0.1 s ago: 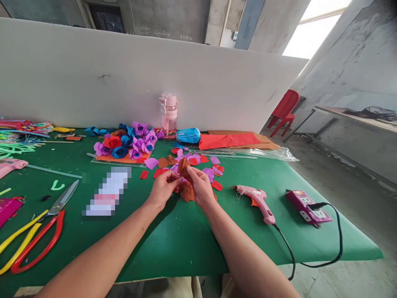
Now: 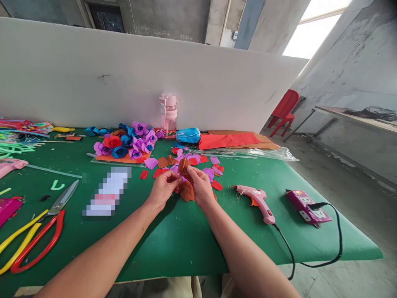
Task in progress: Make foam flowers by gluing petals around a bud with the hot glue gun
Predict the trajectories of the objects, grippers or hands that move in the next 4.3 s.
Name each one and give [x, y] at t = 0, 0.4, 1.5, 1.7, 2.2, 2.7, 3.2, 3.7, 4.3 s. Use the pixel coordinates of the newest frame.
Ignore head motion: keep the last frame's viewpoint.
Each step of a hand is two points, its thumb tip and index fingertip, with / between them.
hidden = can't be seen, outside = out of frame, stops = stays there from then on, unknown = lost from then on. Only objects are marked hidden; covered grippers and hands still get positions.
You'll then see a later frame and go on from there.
left hand: [187, 178]/[180, 181] [187, 179]/[180, 182] [181, 173]/[182, 172] [181, 173]/[181, 173] [182, 173]/[182, 172] [181, 173]/[181, 172] [181, 172]/[181, 173] [178, 168]/[180, 176] [179, 168]/[179, 175]
right hand: [187, 166]/[181, 170] [187, 167]/[182, 168] [178, 175]/[180, 169] [178, 176]/[180, 169] [179, 176]/[180, 170] [178, 175]/[182, 171] [179, 175]/[183, 177] stops

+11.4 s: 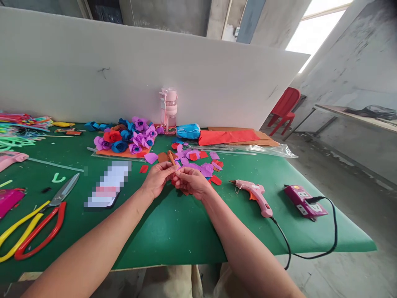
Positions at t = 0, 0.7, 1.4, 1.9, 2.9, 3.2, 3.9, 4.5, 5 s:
brown rolled flower bud: [172, 158] [170, 159] [180, 159] [174, 161] [173, 158] [173, 159] [172, 159] [175, 157] [173, 159]

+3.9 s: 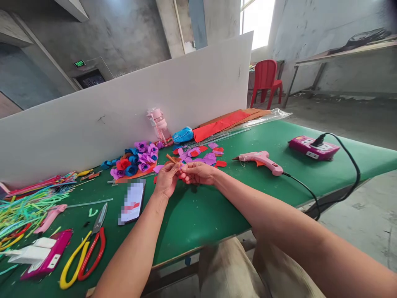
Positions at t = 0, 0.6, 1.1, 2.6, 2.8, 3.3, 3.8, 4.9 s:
brown rolled flower bud: [171, 159] [173, 156] [172, 159] [172, 156] [161, 149] [170, 185] [187, 192] [191, 191]
left hand: [181, 164]/[180, 165] [182, 164]/[182, 160] [181, 164]/[179, 166] [179, 163]/[180, 165] [170, 154]/[173, 157] [176, 198]/[178, 196] [188, 202]/[190, 204] [190, 204]/[193, 207]
right hand: [181, 170]/[182, 172] [180, 168]/[183, 171] [180, 171]/[181, 172] [180, 167]/[180, 171] [185, 154]/[182, 160] [212, 157]/[214, 163] [221, 165]/[228, 172] [216, 168]/[216, 171]

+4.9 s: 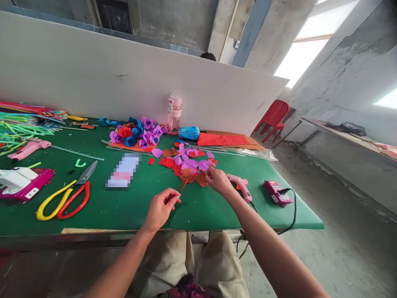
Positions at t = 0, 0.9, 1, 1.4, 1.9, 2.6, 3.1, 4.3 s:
brown rolled flower bud: [184, 186] [183, 186] [183, 186] [183, 186] [182, 186] [181, 175] [201, 171] [192, 172]
brown foam petal: hidden hidden hidden hidden hidden [207, 173] [208, 186] [191, 195]
left hand: [179, 196]/[180, 198] [180, 196]/[180, 198] [180, 196]/[180, 198] [180, 196]/[180, 198] [180, 196]/[180, 198] [181, 187]/[182, 188] [205, 188]/[201, 189] [194, 188]/[191, 189]
right hand: [208, 176]/[207, 178] [208, 174]/[204, 176] [208, 176]/[203, 177] [208, 176]/[206, 178] [203, 180]/[201, 180] [212, 178]/[212, 179] [219, 193]/[214, 193] [243, 190]/[246, 190]

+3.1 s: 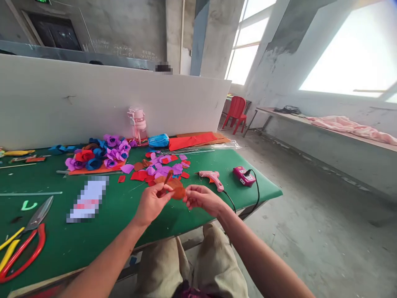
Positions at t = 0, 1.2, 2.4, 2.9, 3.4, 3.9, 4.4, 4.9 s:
brown foam petal: [177, 190] [167, 203] stops
pink hot glue gun: [212, 177] [210, 175] [177, 196] [178, 195] [179, 194] [183, 191] [181, 194] [186, 191]
right hand: [186, 193]/[184, 195] [213, 183]/[216, 183] [183, 205]/[186, 206] [183, 204]/[187, 206] [185, 203]/[187, 204] [188, 200]/[189, 200] [186, 203]/[188, 204] [190, 200]/[192, 201]

